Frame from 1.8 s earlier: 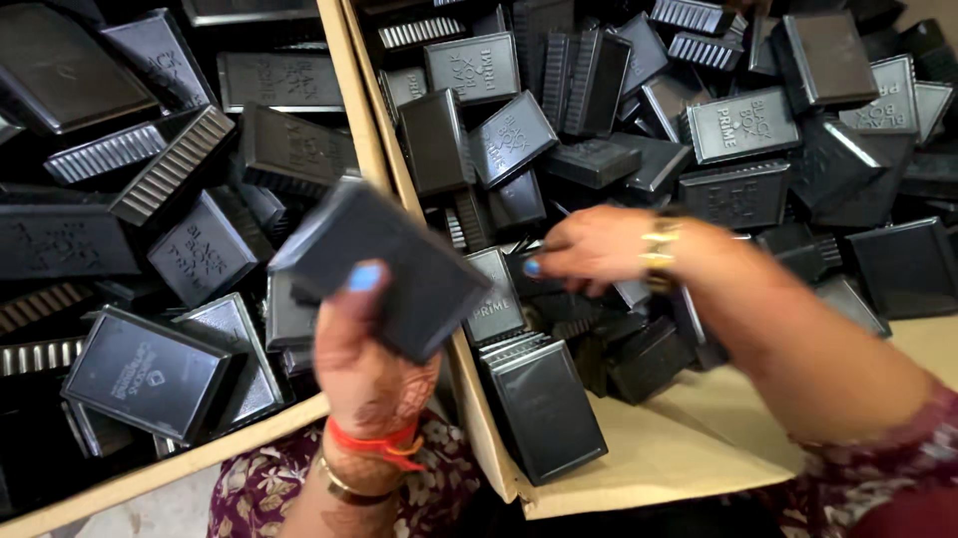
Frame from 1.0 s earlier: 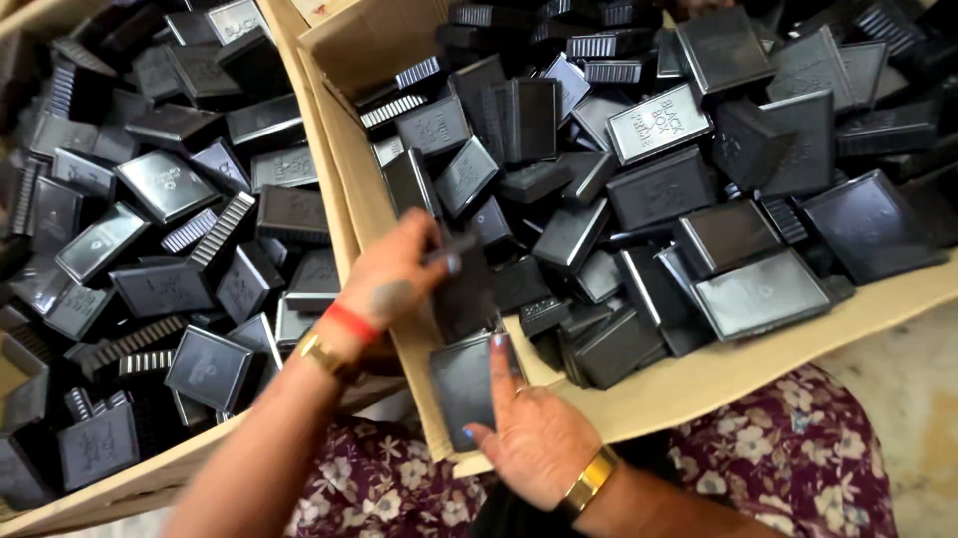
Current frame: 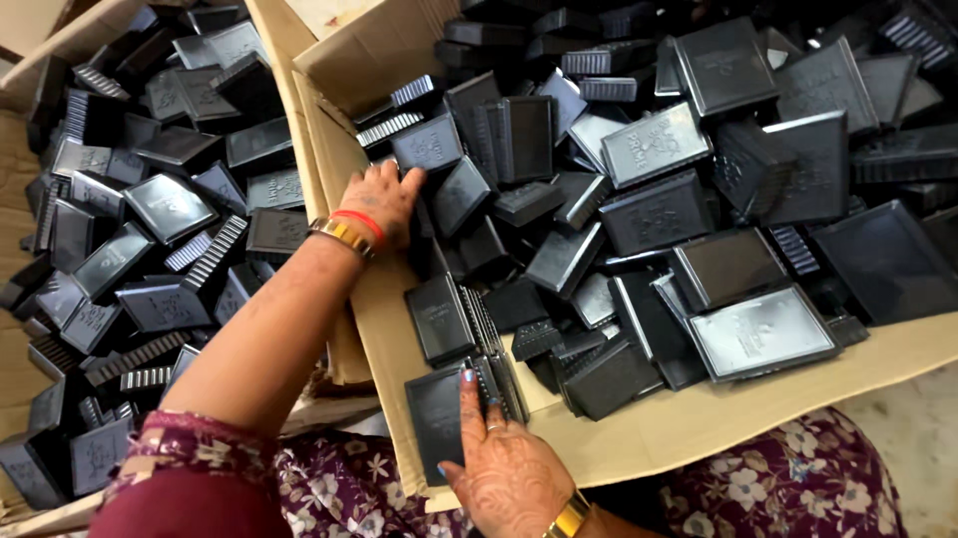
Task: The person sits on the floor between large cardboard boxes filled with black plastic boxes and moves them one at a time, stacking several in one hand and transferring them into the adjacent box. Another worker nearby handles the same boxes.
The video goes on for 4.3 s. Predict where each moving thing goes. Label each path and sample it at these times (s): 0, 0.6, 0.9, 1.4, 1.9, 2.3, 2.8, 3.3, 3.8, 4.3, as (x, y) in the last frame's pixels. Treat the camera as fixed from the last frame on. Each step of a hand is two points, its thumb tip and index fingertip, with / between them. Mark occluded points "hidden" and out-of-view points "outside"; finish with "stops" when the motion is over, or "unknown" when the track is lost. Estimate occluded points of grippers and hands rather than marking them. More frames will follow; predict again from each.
black plastic box: (410, 218) (416, 235) (440, 304) (430, 317) hidden hidden hidden hidden hidden hidden
black plastic box: (460, 194) (460, 194) (460, 194) (473, 193) (439, 327) (424, 338) (422, 330) hidden hidden hidden
black plastic box: (528, 202) (528, 202) (528, 202) (528, 202) (528, 202) (528, 202) (530, 182) (416, 321) stops
left hand: (401, 228)/(415, 176) (409, 203)/(418, 203) (421, 291)/(438, 292) (476, 223)/(477, 154) (408, 323)/(467, 287) (401, 306)/(462, 302) (499, 196)/(517, 160) (390, 300)/(398, 260) (438, 217)/(449, 156) (444, 168)/(409, 113)
right hand: (446, 477)/(479, 370) (447, 469)/(480, 366) (446, 473)/(477, 371) (442, 476)/(474, 376) (441, 467)/(469, 371) (435, 471)/(466, 373) (435, 472)/(465, 374) (442, 466)/(468, 371) (444, 470)/(476, 375) (457, 455)/(488, 357)

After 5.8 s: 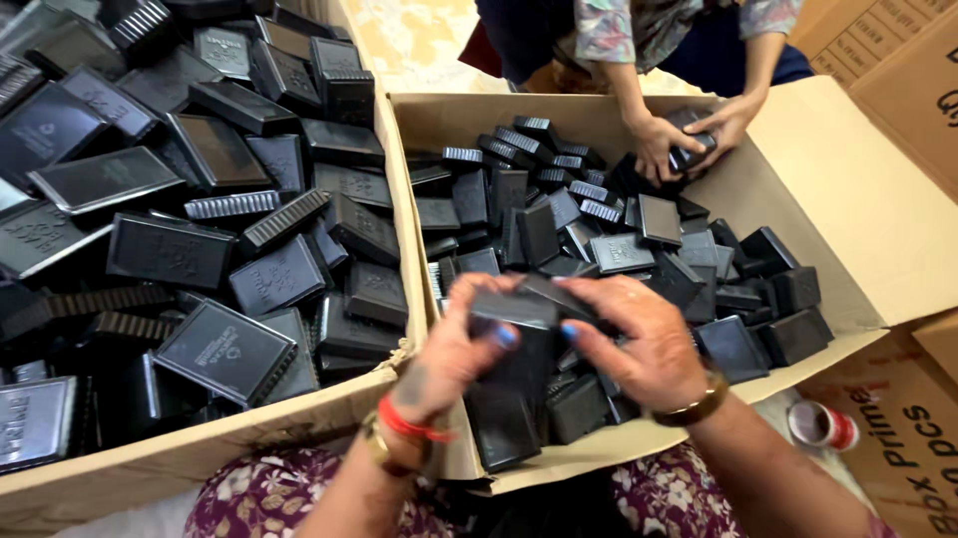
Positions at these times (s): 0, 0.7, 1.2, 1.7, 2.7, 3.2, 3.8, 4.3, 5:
stack of two black ribbed boxes: (524, 321) (270, 298) (260, 320) (285, 310) (259, 316) (225, 345) (153, 377) (237, 345) (240, 342)
left hand: (496, 321)/(493, 282) (211, 291)/(239, 263) (191, 314)/(228, 279) (220, 306)/(251, 275) (194, 310)/(226, 276) (151, 355)/(248, 305) (158, 384)/(195, 351) (164, 342)/(235, 296) (165, 336)/(237, 295)
right hand: (580, 321)/(575, 280) (411, 301)/(417, 250) (408, 310)/(433, 275) (409, 311)/(437, 276) (492, 292)/(495, 277) (459, 274)/(464, 238) (474, 287)/(474, 263) (482, 314)/(488, 253) (438, 326)/(447, 314)

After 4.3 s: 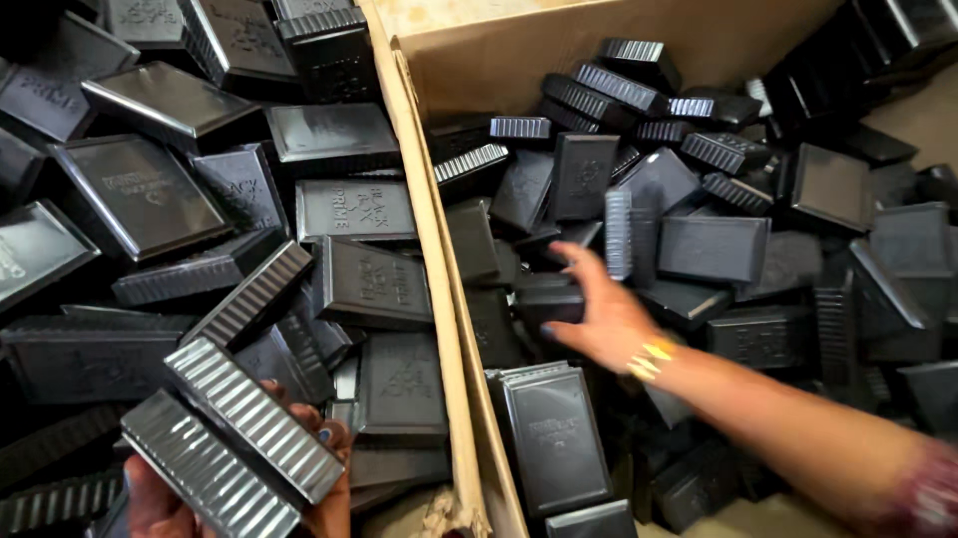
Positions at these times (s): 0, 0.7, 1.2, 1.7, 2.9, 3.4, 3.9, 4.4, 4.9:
stack of two black ribbed boxes: (232, 441) (236, 435) (206, 448) (240, 426) (232, 459) (238, 459) (223, 467) (219, 472) (212, 469)
left hand: (133, 457)/(218, 375) (133, 450)/(223, 370) (110, 479)/(222, 391) (146, 454)/(210, 378) (136, 475)/(277, 401) (141, 472)/(277, 397) (127, 480)/(270, 409) (124, 482)/(265, 413) (104, 488)/(261, 409)
right hand: (554, 327)/(561, 242) (499, 311)/(509, 292) (506, 320)/(527, 290) (868, 258)/(911, 176) (510, 343)/(477, 329) (518, 341)/(528, 292) (506, 348)/(525, 287) stops

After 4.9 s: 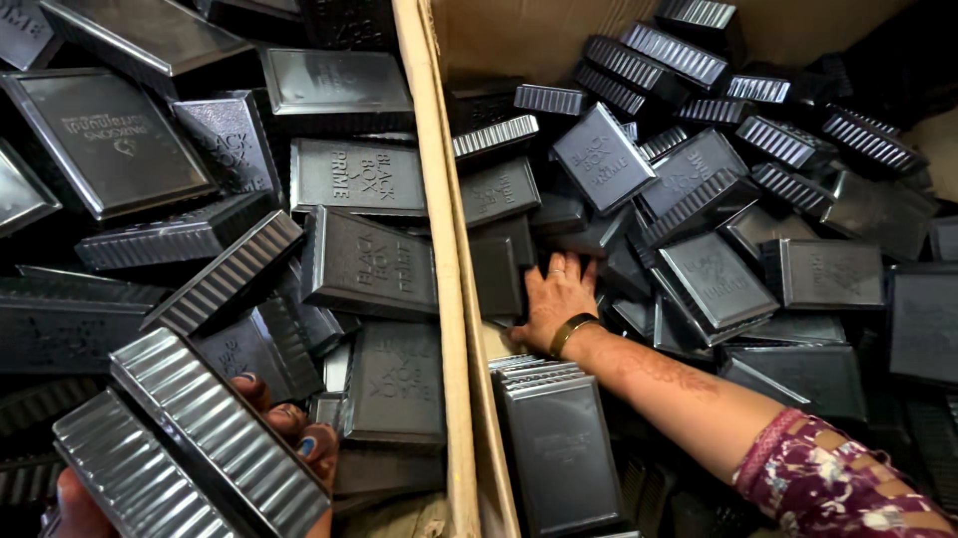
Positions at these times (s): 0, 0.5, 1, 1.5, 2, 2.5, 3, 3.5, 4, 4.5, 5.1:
stack of two black ribbed boxes: (192, 445) (181, 447) (179, 443) (174, 451) (193, 444) (195, 447) (176, 443) (170, 450) (171, 451) (184, 450) (193, 451)
black plastic box: (495, 275) (495, 275) (502, 280) (498, 283) (496, 284) (505, 319) stops
black plastic box: hidden hidden hidden hidden hidden hidden hidden hidden hidden (528, 282) (530, 236)
left hand: (72, 459)/(249, 383) (70, 455)/(225, 370) (59, 441)/(224, 363) (59, 453)/(230, 383) (86, 451)/(242, 381) (84, 456)/(240, 386) (77, 453)/(240, 382) (57, 445)/(237, 372) (55, 458)/(218, 376) (83, 460)/(238, 386) (83, 457)/(245, 387)
right hand: (513, 336)/(537, 272) (505, 332)/(528, 273) (525, 351)/(509, 291) (499, 340)/(507, 285) (514, 293)/(522, 278) (513, 318)/(523, 286) (515, 348)/(524, 298) (503, 310)/(523, 287) (579, 329)/(546, 287) (517, 326)/(489, 290) (554, 251)/(557, 200)

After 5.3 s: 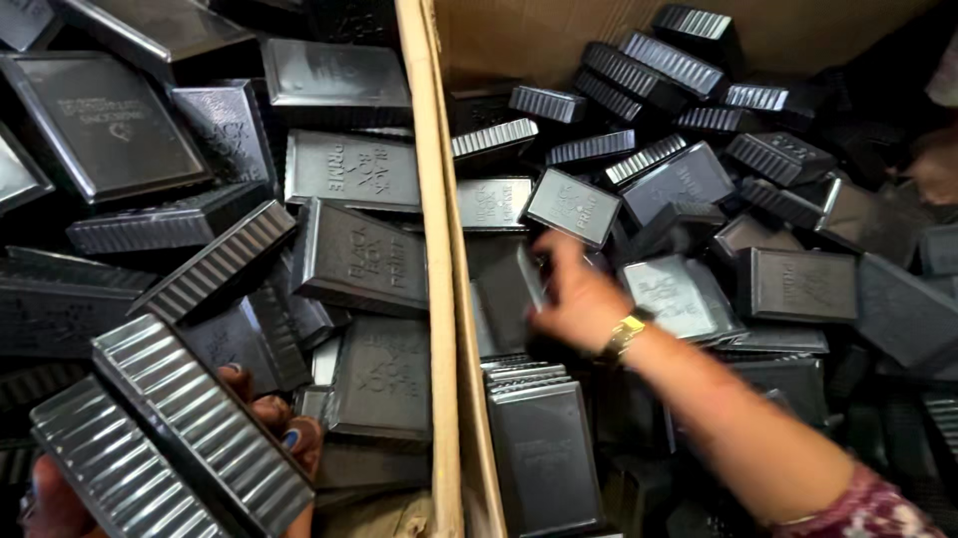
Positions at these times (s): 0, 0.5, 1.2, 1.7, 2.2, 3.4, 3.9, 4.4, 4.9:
stack of two black ribbed boxes: (174, 438) (173, 439) (165, 435) (204, 431) (210, 426) (591, 272) (518, 303) (515, 305) (516, 284)
black plastic box: (506, 299) (505, 319) (505, 319) (505, 319) (505, 319) hidden hidden hidden hidden
left hand: (63, 441)/(232, 371) (54, 443)/(228, 372) (64, 427)/(234, 361) (86, 449)/(167, 366) (91, 432)/(176, 353) (329, 408)/(311, 322) outside/(536, 388) (551, 513)/(531, 374) (542, 457)/(525, 339)
right hand: (531, 311)/(549, 245) (545, 316)/(539, 278) (532, 275)/(508, 244) (573, 282)/(563, 245) (504, 277)/(488, 252) (593, 275)/(628, 182) (558, 270)/(546, 229) (605, 224)/(546, 197) (606, 362)/(546, 371)

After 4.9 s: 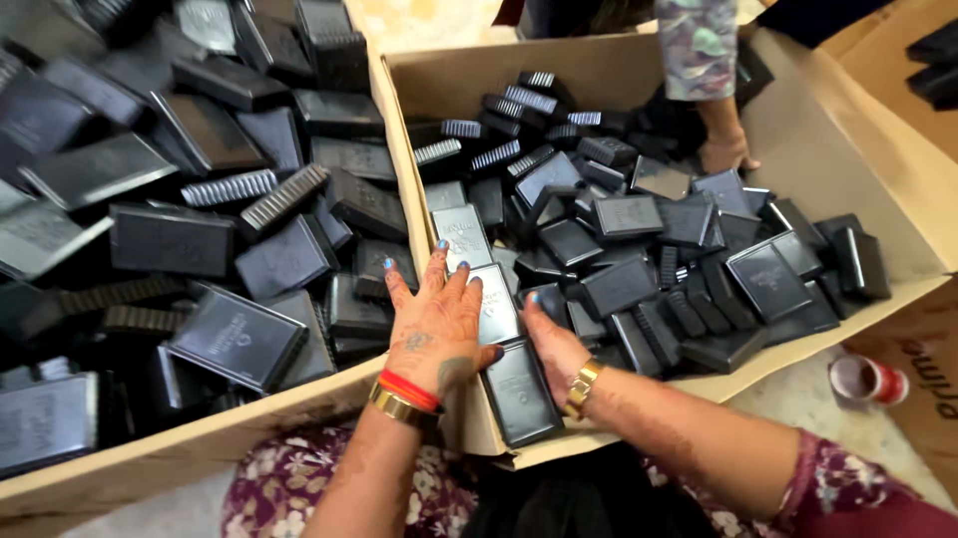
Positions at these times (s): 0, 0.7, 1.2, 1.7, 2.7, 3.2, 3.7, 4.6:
black plastic box: (546, 178) (546, 178) (545, 177) (464, 219) (466, 227) stops
left hand: (495, 358)/(472, 278) (499, 348)/(473, 282) (508, 344)/(481, 278) (515, 338)/(488, 275) (473, 326)/(452, 259) (461, 332)/(441, 258) (459, 349)/(478, 248) (477, 400)/(505, 301)
right hand: (534, 305)/(494, 327) (539, 318)/(532, 282) (570, 159)/(581, 144) (461, 212)/(456, 187) (464, 273)/(467, 224) (488, 254)/(469, 226) (503, 221)/(473, 215) (494, 380)/(506, 331)

